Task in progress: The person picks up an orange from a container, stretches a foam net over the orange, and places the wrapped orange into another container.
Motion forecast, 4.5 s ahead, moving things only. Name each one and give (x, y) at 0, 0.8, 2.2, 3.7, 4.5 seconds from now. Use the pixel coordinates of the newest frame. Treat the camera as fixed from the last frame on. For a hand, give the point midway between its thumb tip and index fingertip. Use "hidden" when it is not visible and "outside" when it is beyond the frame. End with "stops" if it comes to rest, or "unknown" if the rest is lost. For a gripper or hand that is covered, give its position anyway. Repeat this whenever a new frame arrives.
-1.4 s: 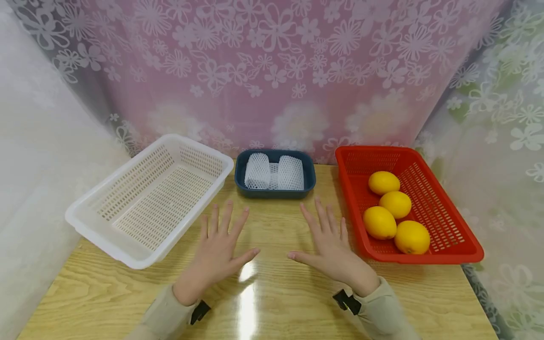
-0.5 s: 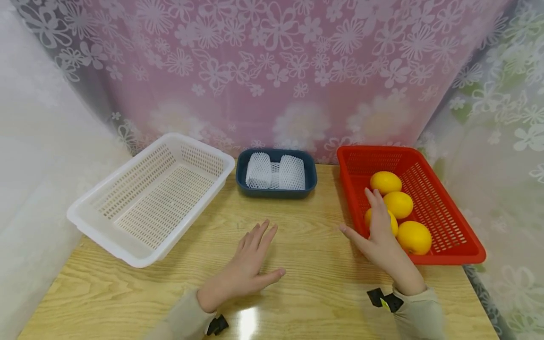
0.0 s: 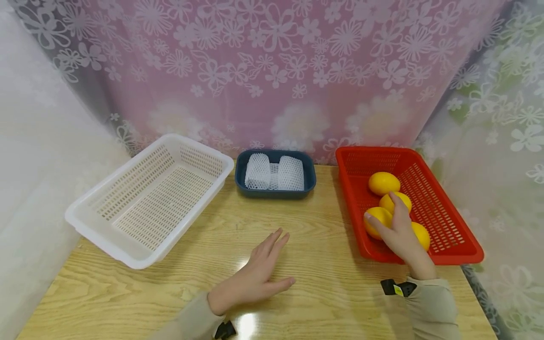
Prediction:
orange: (379, 223) (376, 220) (379, 222) (305, 207) (278, 221)
left hand: (297, 256) (299, 254) (386, 216) (312, 199) (287, 214)
right hand: (385, 203) (375, 214) (378, 219) (316, 211) (288, 223)

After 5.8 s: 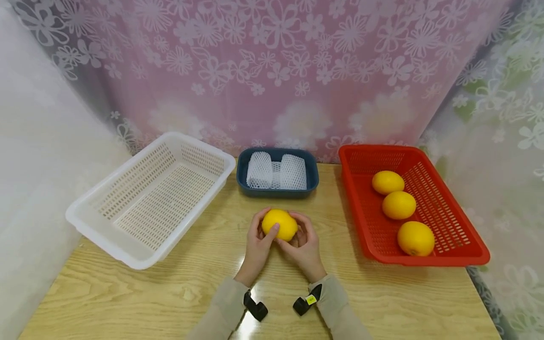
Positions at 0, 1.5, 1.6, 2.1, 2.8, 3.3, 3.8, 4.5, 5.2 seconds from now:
white foam net: (260, 169) (260, 169) (260, 169) (260, 169) (260, 169) (260, 169) (260, 169) (260, 170) (268, 156)
left hand: (281, 216) (290, 228) (290, 229) (286, 226) (290, 229) stops
right hand: (289, 227) (282, 231) (282, 231) (288, 232) (298, 200) (289, 172) (280, 167) (274, 181) (284, 165)

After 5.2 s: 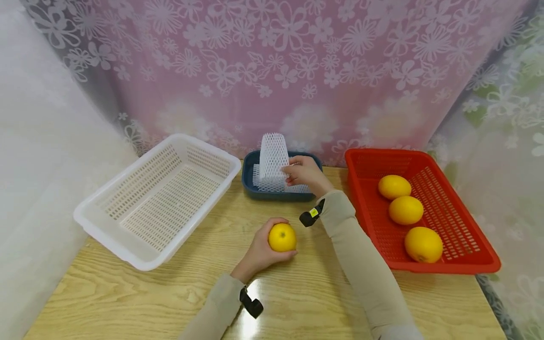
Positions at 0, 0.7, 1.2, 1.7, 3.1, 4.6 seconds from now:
white foam net: (274, 159) (288, 161) (286, 194) (289, 209) (302, 261) (300, 240)
left hand: (297, 236) (297, 237) (297, 239) (283, 227) (297, 235) (292, 231)
right hand: (289, 167) (301, 182) (300, 211) (301, 222) (304, 222) (320, 212)

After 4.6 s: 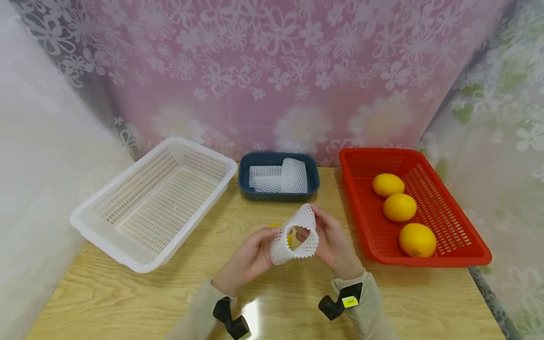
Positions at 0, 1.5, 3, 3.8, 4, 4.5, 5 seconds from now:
white foam net: (294, 237) (278, 239) (279, 244) (280, 244) (280, 245) (280, 244) (272, 239)
left hand: (287, 229) (268, 225) (268, 230) (287, 233) (289, 237) (289, 242) (278, 234)
right hand: (315, 210) (298, 221) (298, 229) (298, 230) (298, 230) (298, 231) (295, 224)

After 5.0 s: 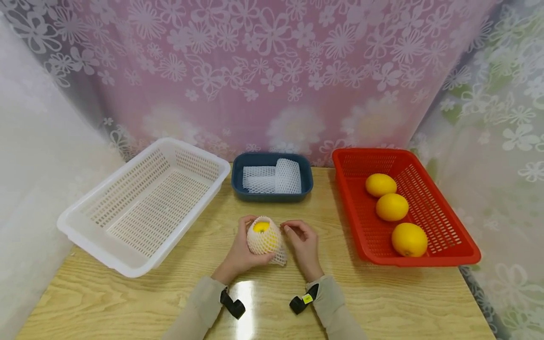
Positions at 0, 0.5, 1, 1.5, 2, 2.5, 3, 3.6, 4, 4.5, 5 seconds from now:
right hand: (289, 225) (282, 231) (282, 231) (281, 233) (281, 234) (279, 234) (279, 235) (279, 235) (277, 234) (275, 237) (284, 233)

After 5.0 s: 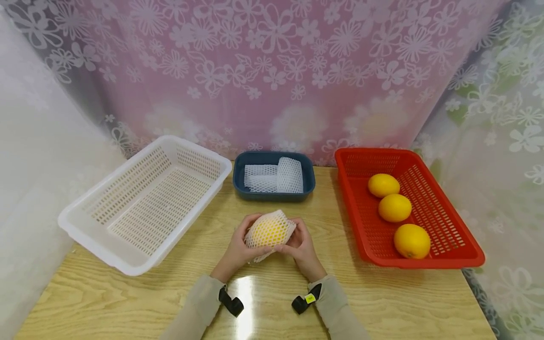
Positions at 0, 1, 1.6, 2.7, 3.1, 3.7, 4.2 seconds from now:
orange: (268, 233) (266, 235) (264, 234) (262, 232) (262, 234) (257, 246) (198, 187)
white foam net: (269, 234) (267, 236) (265, 235) (262, 234) (263, 235) (261, 244) (203, 186)
left hand: (274, 229) (275, 232) (274, 231) (272, 227) (273, 229) (274, 242) (214, 188)
right hand: (285, 233) (282, 232) (281, 231) (281, 232) (287, 224) stops

